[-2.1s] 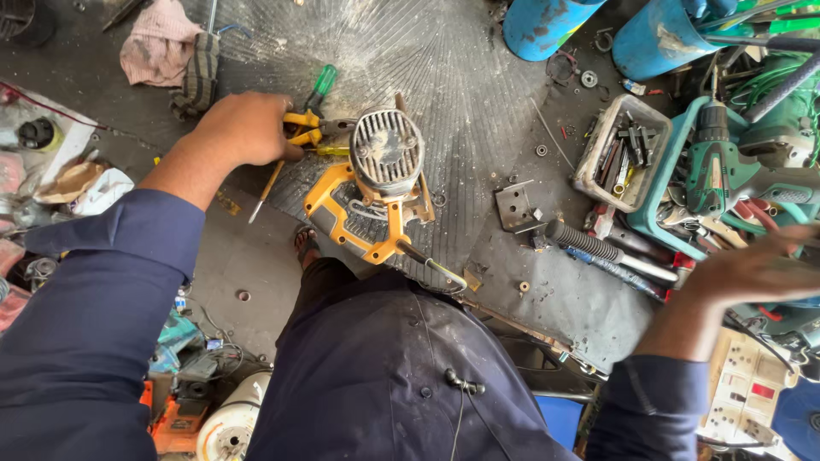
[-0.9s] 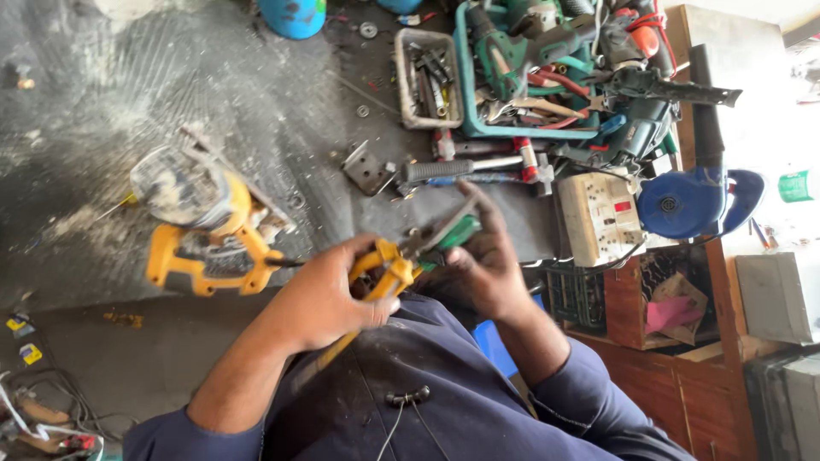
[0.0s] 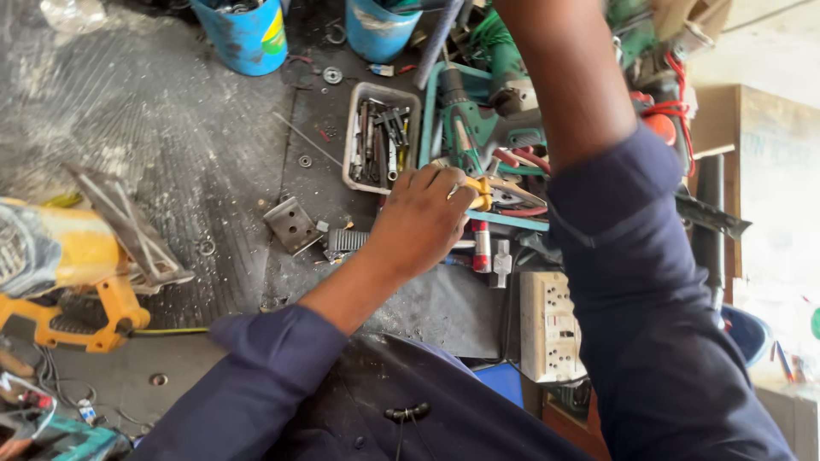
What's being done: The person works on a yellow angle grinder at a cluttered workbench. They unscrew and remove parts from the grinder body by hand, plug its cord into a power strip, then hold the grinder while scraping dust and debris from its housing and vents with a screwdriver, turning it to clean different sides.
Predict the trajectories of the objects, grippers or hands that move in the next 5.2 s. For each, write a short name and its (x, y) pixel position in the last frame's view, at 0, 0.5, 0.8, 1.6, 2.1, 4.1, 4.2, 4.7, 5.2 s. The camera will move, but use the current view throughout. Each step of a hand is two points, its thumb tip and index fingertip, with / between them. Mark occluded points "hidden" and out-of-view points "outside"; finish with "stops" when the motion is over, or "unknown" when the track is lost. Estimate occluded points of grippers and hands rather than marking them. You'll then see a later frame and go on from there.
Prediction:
yellow and black power tool: (64, 262) (64, 262) (118, 249) (132, 248) (141, 250) (62, 239) stops
yellow-handled pliers: (484, 193) (457, 192) (457, 192) (457, 192) (457, 192) (457, 192) hidden hidden hidden
small yellow screwdriver: (60, 201) (60, 201) (60, 201) (60, 201) outside outside stops
left hand: (460, 220)/(468, 195) (223, 361)/(216, 349) (124, 323)/(126, 309) (127, 289)/(111, 277) outside outside outside unknown

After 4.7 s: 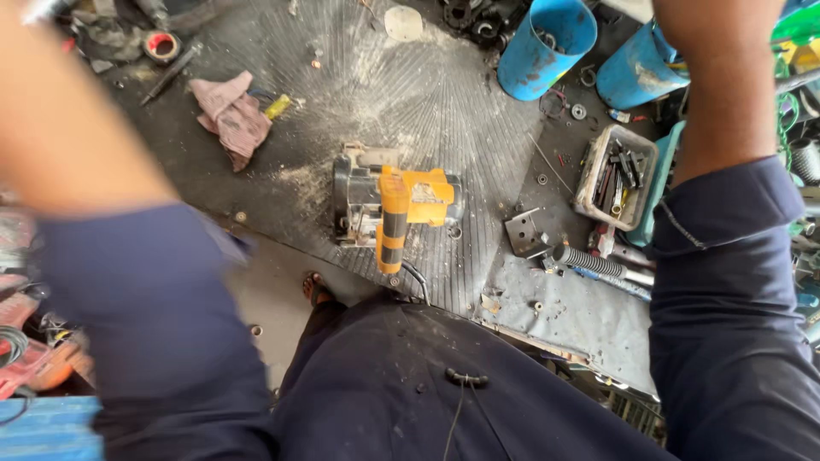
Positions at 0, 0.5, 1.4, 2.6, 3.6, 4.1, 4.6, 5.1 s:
yellow and black power tool: (397, 202) (397, 202) (411, 201) (413, 207) stops
crumpled grey rag: (113, 38) (113, 38) (113, 38) (14, 2) (115, 24) (144, 45) stops
shiny steel cylinder: hidden (24, 15) (24, 15) (24, 15) (53, 17) (65, 18) outside outside

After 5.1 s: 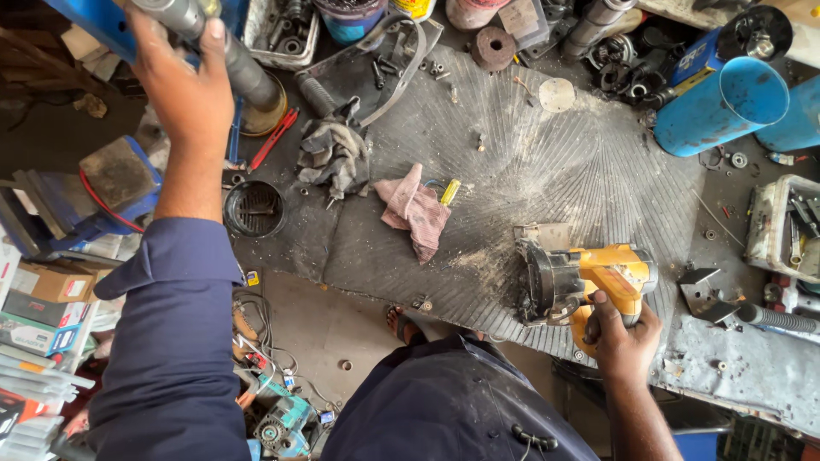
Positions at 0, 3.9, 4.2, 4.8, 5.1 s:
yellow and black power tool: (586, 282) hidden hidden (571, 267) (571, 269)
thin blue cleaning brush: (236, 131) (241, 92) (244, 63) (492, 270) (488, 262)
left hand: (220, 14)/outside (229, 106)/(239, 110) (241, 105)/(234, 102) (463, 302)/(474, 272) (451, 305)/(472, 266)

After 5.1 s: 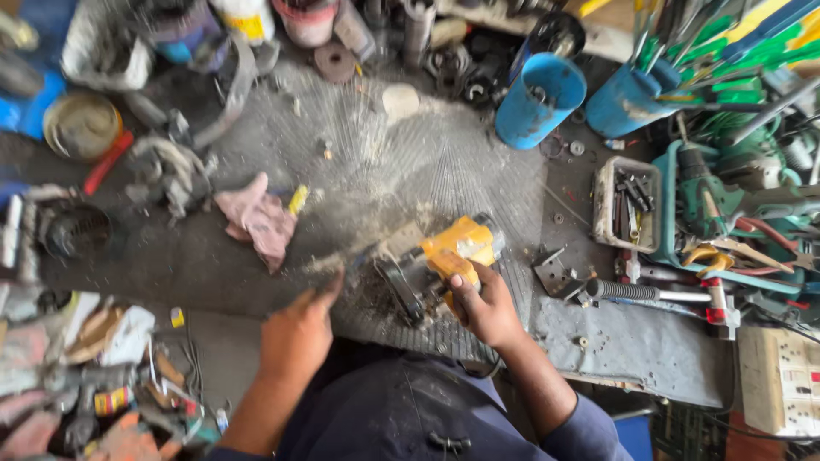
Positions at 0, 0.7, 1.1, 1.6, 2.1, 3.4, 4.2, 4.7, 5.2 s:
thin blue cleaning brush: (356, 266) (384, 301) (392, 270) (414, 259) (404, 273) (389, 262) (396, 264) (400, 266) (394, 276)
left hand: (326, 314)/(342, 272) (353, 338)/(372, 295) (356, 318)/(380, 277) (358, 313)/(386, 270) (348, 318)/(387, 271) (396, 322)/(388, 328) (382, 298)/(378, 295) (370, 305)/(371, 304) (365, 315)/(376, 295)
right hand: (452, 277)/(443, 265) (462, 271)/(460, 268) (450, 283)/(468, 266) (453, 289)/(468, 268) (453, 299)/(468, 282) (461, 291)/(470, 272) (456, 290)/(465, 268) (461, 291)/(465, 271) (456, 297)/(467, 265)

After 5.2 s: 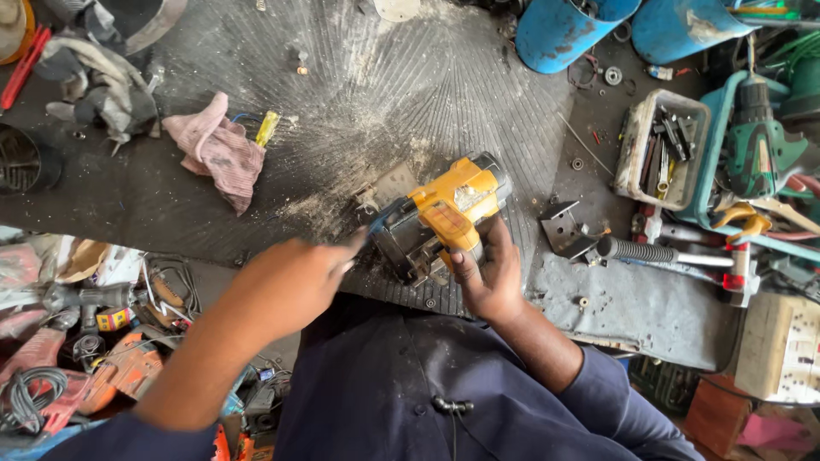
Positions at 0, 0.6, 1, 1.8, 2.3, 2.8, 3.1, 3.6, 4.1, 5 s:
yellow and black power tool: (438, 215) (440, 221) (448, 215) (439, 205) (438, 203) (440, 203) (441, 204) (440, 203) (435, 198) (429, 197)
thin blue cleaning brush: (382, 223) (370, 240) (393, 263) (413, 217) (403, 223) (391, 218) (393, 235) (387, 219) (366, 254) (336, 245)
left hand: (347, 265)/(361, 242) (320, 276)/(359, 245) (348, 322)/(369, 277) (366, 285)/(387, 231) (345, 273)/(375, 226) (335, 271)/(361, 230) (356, 296)/(376, 244) (359, 275)/(375, 242) (317, 314)/(335, 287) (322, 302)/(328, 253)
right hand: (450, 250)/(465, 214) (457, 275)/(485, 245) (493, 255)/(504, 236) (462, 230)/(486, 234) (457, 231)/(480, 233) (460, 230)/(481, 233) (466, 223)/(488, 230) (461, 221)/(486, 228) (449, 221)/(475, 223) (454, 217)/(461, 209)

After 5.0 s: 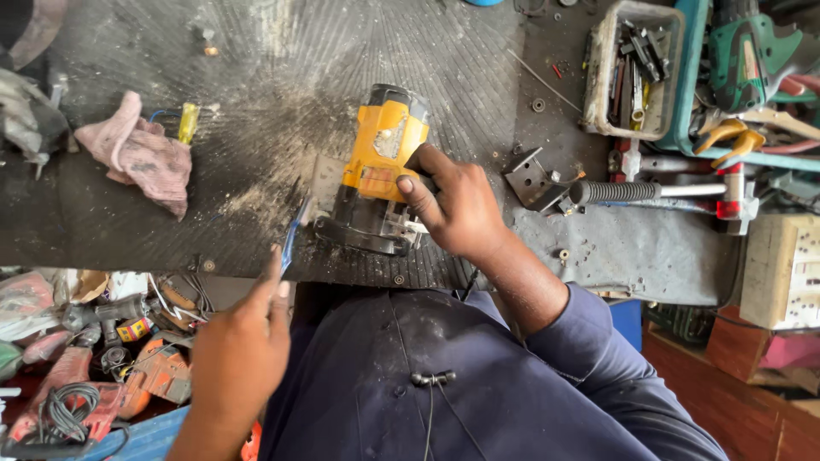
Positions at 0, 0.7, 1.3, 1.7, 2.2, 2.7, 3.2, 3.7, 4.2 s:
yellow and black power tool: (378, 169) (365, 189) (365, 193) (366, 191) (364, 195) (367, 192) (363, 186) (350, 191) (351, 188)
thin blue cleaning brush: (292, 234) (352, 224) (325, 216) (330, 203) (293, 175) (303, 184) (307, 216) (321, 221) (311, 227)
left hand: (287, 295)/(284, 244) (345, 303)/(336, 240) (296, 229)/(292, 214) (292, 187)/(283, 180) (284, 161)/(265, 151) (274, 176)/(254, 164) (285, 213)/(259, 213) (296, 231)/(280, 229) (278, 232)/(258, 230)
right hand: (404, 187)/(417, 175) (384, 218)/(393, 185) (394, 217)/(394, 189) (392, 218)/(394, 185) (386, 222)/(391, 179) (394, 228)/(399, 196) (381, 222)/(395, 204) (372, 229)/(396, 206) (372, 228)/(394, 207)

